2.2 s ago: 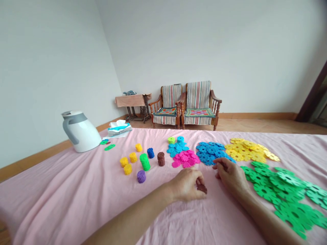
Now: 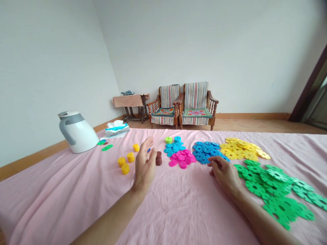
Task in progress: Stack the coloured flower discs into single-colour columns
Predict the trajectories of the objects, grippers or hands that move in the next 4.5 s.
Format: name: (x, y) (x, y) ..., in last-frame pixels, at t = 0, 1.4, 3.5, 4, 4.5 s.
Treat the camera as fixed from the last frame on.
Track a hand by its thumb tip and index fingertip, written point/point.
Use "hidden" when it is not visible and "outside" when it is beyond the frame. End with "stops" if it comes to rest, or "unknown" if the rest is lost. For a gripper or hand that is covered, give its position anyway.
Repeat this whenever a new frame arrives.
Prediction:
pile of pink flower discs: (182, 159) (182, 159) (182, 159) (176, 158) (173, 158)
left hand: (156, 148)/(155, 138) (155, 163)/(151, 155) unknown
right hand: (213, 162)/(208, 161) (164, 163)/(163, 155) (155, 165)/(157, 154) (180, 157)/(181, 150) (175, 164)/(177, 161)

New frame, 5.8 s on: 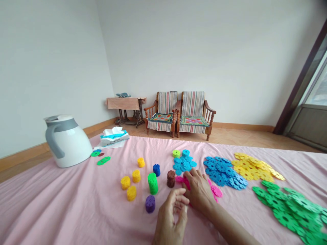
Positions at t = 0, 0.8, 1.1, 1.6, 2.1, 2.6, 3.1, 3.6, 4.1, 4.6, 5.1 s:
pile of pink flower discs: (204, 188) (221, 214) (221, 216) (226, 211) stops
left hand: (185, 205)/(185, 192) (217, 214)/(200, 182) (215, 195)/(196, 174) (213, 210)/(199, 180) (176, 195)/(166, 178) (177, 197)/(161, 174) (178, 198)/(162, 175) (178, 194)/(163, 174) (178, 186)/(166, 171) stops
right hand: (186, 182)/(185, 182) (218, 190)/(211, 184) (220, 190)/(213, 187) (222, 191)/(214, 185) (187, 191)/(176, 177) (187, 196)/(177, 178) (184, 200)/(176, 179) (183, 191)/(174, 176) (182, 188)/(175, 171) (182, 188)/(174, 172) (181, 189)/(171, 176)

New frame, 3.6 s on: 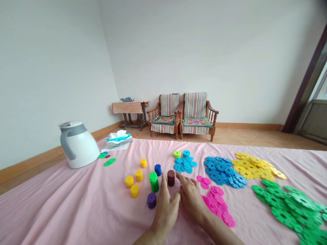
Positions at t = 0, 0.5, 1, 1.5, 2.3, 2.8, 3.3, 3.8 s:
pile of pink flower discs: (218, 203) (218, 203) (218, 203) (218, 203) (218, 203) (206, 210) (204, 212) (216, 214)
left hand: (177, 191)/(164, 174) (177, 183)/(167, 171) (178, 183)/(166, 172) (177, 182)/(168, 173) (173, 189)/(168, 173) (199, 220)/(197, 193) (206, 231)/(203, 211) (215, 193)/(208, 179)
right hand: (182, 189)/(174, 175) (181, 186)/(174, 170) (181, 186)/(173, 171) (180, 187)/(171, 175) (183, 189)/(173, 176) (201, 183)/(196, 177) (201, 199)/(197, 190) (218, 186)/(212, 184)

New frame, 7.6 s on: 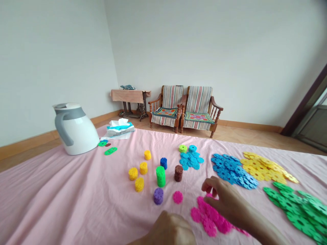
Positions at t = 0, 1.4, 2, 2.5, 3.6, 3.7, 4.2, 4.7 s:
stack of pink flower discs: (178, 197) (182, 198) (188, 200) stops
right hand: (208, 196)/(203, 193) (210, 205)/(205, 203) (195, 195)/(192, 196) (212, 208)/(203, 200) (200, 195)/(196, 197) (202, 199)/(199, 200) (201, 201)/(192, 196) (200, 203)/(195, 199)

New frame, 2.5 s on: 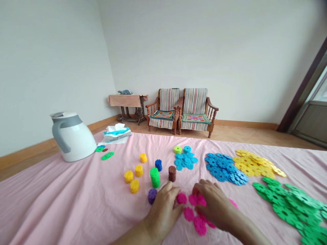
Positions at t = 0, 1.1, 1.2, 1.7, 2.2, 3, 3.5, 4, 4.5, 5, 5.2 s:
pink flower disc: (189, 214) (189, 214) (189, 214) (189, 214) (189, 214) (189, 214) (189, 214) (189, 217) (182, 193) hidden hidden
left hand: (183, 205)/(184, 201) (181, 204)/(184, 201) (182, 205)/(184, 199) (182, 205)/(186, 202) (180, 203)/(184, 202) (178, 204)/(185, 195) (182, 202)/(184, 203) (182, 203)/(184, 204) (178, 205)/(182, 181) (180, 204)/(184, 199) (182, 204)/(185, 198)
right hand: (203, 205)/(195, 198) (192, 193)/(188, 196) (194, 197)/(191, 199) (193, 199)/(185, 195) (192, 201)/(188, 198) (187, 197)/(184, 196) (193, 232)/(187, 216) (196, 223)/(187, 214) (190, 192)/(187, 194) (198, 184)/(196, 188) (206, 188)/(204, 188)

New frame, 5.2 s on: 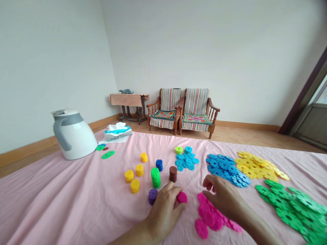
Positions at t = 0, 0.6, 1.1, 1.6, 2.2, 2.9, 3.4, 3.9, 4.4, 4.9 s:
pink flower disc: (203, 197) (196, 192) (182, 194) hidden hidden hidden hidden hidden hidden hidden
pink flower disc: hidden hidden hidden (205, 196) (191, 192) (182, 195) hidden hidden hidden hidden
pink flower disc: hidden hidden hidden hidden hidden hidden hidden (201, 199) (190, 191) (183, 194)
left hand: (183, 205)/(186, 199) (181, 205)/(186, 201) (180, 205)/(186, 197) (182, 205)/(186, 198) (182, 204)/(186, 192) (181, 204)/(186, 191) (182, 204)/(185, 198) (182, 204)/(185, 202) (182, 204)/(186, 194) (181, 204)/(186, 193)
right hand: (207, 190)/(205, 189) (200, 190)/(199, 194) (187, 192)/(186, 195) (205, 192)/(205, 192) (196, 190)/(197, 193) (192, 190)/(191, 194) (214, 220)/(206, 212) (206, 198)/(200, 202) (194, 191)/(194, 195) (191, 189)/(188, 194)

